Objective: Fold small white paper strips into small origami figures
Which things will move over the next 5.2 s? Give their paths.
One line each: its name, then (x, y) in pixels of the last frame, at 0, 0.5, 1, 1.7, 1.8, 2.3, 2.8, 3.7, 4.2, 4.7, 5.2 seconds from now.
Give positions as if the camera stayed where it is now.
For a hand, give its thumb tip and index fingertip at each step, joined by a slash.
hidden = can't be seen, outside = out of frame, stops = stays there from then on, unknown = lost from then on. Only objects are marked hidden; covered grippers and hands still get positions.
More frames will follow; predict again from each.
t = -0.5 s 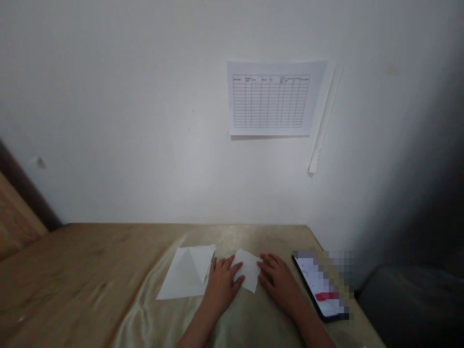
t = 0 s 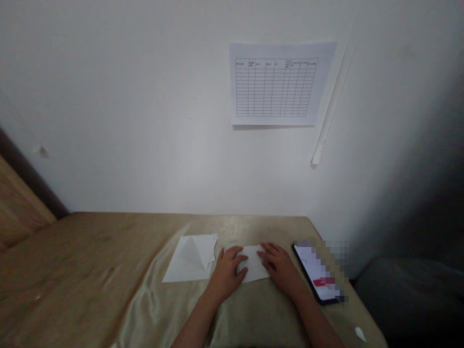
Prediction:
left hand: (244, 270)/(249, 259) (252, 286)/(251, 258) (249, 272)/(251, 264) (245, 266)/(245, 261) (244, 265)/(246, 257) (244, 261)/(248, 251) (243, 263)/(248, 262) (242, 262)/(247, 260) (242, 260)/(247, 260) (243, 259)/(247, 261) (248, 262)/(246, 259)
right hand: (265, 262)/(258, 252) (265, 265)/(259, 252) (259, 279)/(257, 262) (264, 262)/(261, 258) (265, 260)/(263, 262) (264, 256)/(264, 258) (265, 256)/(266, 259) (265, 260)/(263, 260) stops

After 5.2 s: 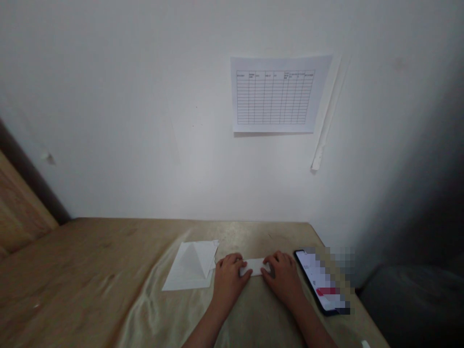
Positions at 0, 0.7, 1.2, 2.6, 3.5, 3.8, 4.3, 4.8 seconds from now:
left hand: (249, 270)/(247, 266) (249, 274)/(246, 266) (240, 276)/(245, 264) (251, 276)/(248, 263) (241, 275)/(246, 268) (244, 273)/(246, 268) (253, 275)/(245, 260) (254, 275)/(248, 264)
right hand: (265, 269)/(265, 265) (263, 272)/(264, 264) (272, 272)/(262, 262) (261, 275)/(262, 263) (277, 276)/(264, 266) (282, 276)/(264, 266) (267, 275)/(264, 263) (262, 274)/(264, 262)

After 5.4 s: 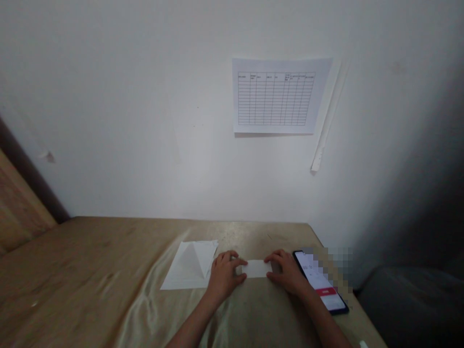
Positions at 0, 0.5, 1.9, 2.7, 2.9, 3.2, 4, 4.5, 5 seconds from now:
left hand: (243, 277)/(247, 264) (242, 277)/(245, 260) (242, 277)/(247, 263) (246, 266)/(250, 270) (248, 282)/(250, 272) (247, 283)/(253, 271) (246, 277)/(252, 264) (251, 290)/(252, 269) (240, 271)/(249, 266)
right hand: (270, 276)/(265, 263) (273, 275)/(265, 259) (273, 273)/(269, 257) (279, 280)/(264, 279) (277, 276)/(264, 278) (269, 278)/(261, 268) (268, 281)/(260, 269) (268, 281)/(260, 268) (268, 274)/(261, 272)

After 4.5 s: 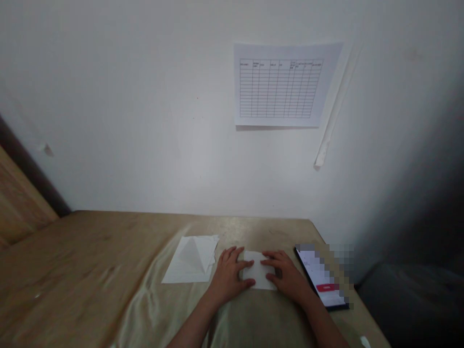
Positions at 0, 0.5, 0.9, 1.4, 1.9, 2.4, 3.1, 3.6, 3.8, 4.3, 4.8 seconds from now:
left hand: (252, 286)/(253, 264) (240, 267)/(250, 261) (249, 277)/(254, 260) (249, 286)/(252, 269) (250, 283)/(250, 277) (248, 271)/(248, 274) (243, 268)/(244, 264) (242, 267)/(244, 265) (242, 268)/(244, 264) (246, 266)/(248, 267) (245, 269)/(249, 263)
right hand: (269, 277)/(261, 264) (269, 270)/(262, 268) (269, 271)/(260, 265) (268, 276)/(260, 267) (266, 275)/(262, 271) (267, 271)/(263, 272) (268, 265)/(267, 268) (267, 265)/(265, 264) (268, 265)/(263, 255) (262, 272)/(260, 266) (262, 270)/(259, 263)

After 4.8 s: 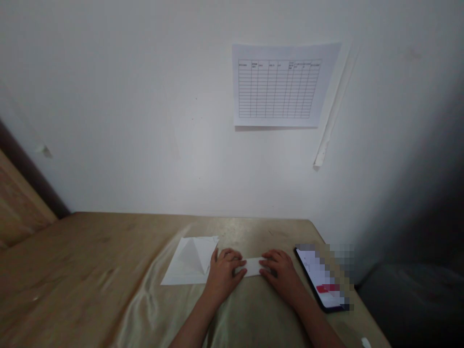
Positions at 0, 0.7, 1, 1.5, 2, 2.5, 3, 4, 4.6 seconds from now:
left hand: (245, 270)/(249, 264) (244, 270)/(248, 264) (247, 272)/(248, 264) (252, 274)/(246, 264) (243, 276)/(246, 264) (237, 277)/(243, 264) (248, 273)/(245, 263) (238, 276)/(242, 262) (235, 276)/(242, 263)
right hand: (262, 271)/(258, 264) (262, 271)/(259, 263) (263, 271)/(259, 262) (259, 273)/(258, 262) (268, 272)/(259, 262) (274, 275)/(261, 262) (266, 273)/(261, 264) (271, 274)/(261, 260) (276, 275)/(262, 261)

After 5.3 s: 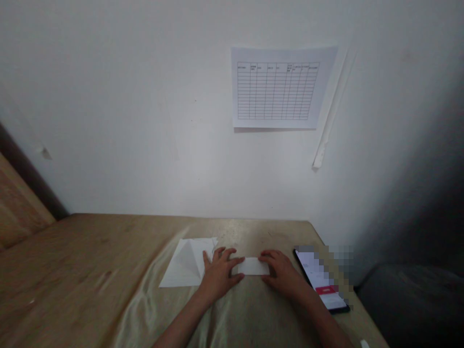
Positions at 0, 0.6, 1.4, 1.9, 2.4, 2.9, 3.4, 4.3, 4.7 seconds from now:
small white paper square: (251, 266) (253, 256) (254, 257) (252, 258) (253, 259) stops
left hand: (242, 277)/(244, 260) (250, 260)/(248, 249) (246, 257)/(252, 255) (251, 265)/(252, 257) (252, 268)/(252, 257) (252, 269)/(252, 258) (254, 267)/(252, 258) (255, 269)/(257, 259) (255, 269)/(256, 257)
right hand: (266, 280)/(258, 260) (264, 266)/(259, 256) (264, 267)/(259, 261) (261, 261)/(258, 262) (265, 256)/(264, 258) (265, 256)/(263, 258) (264, 256)/(263, 259) stops

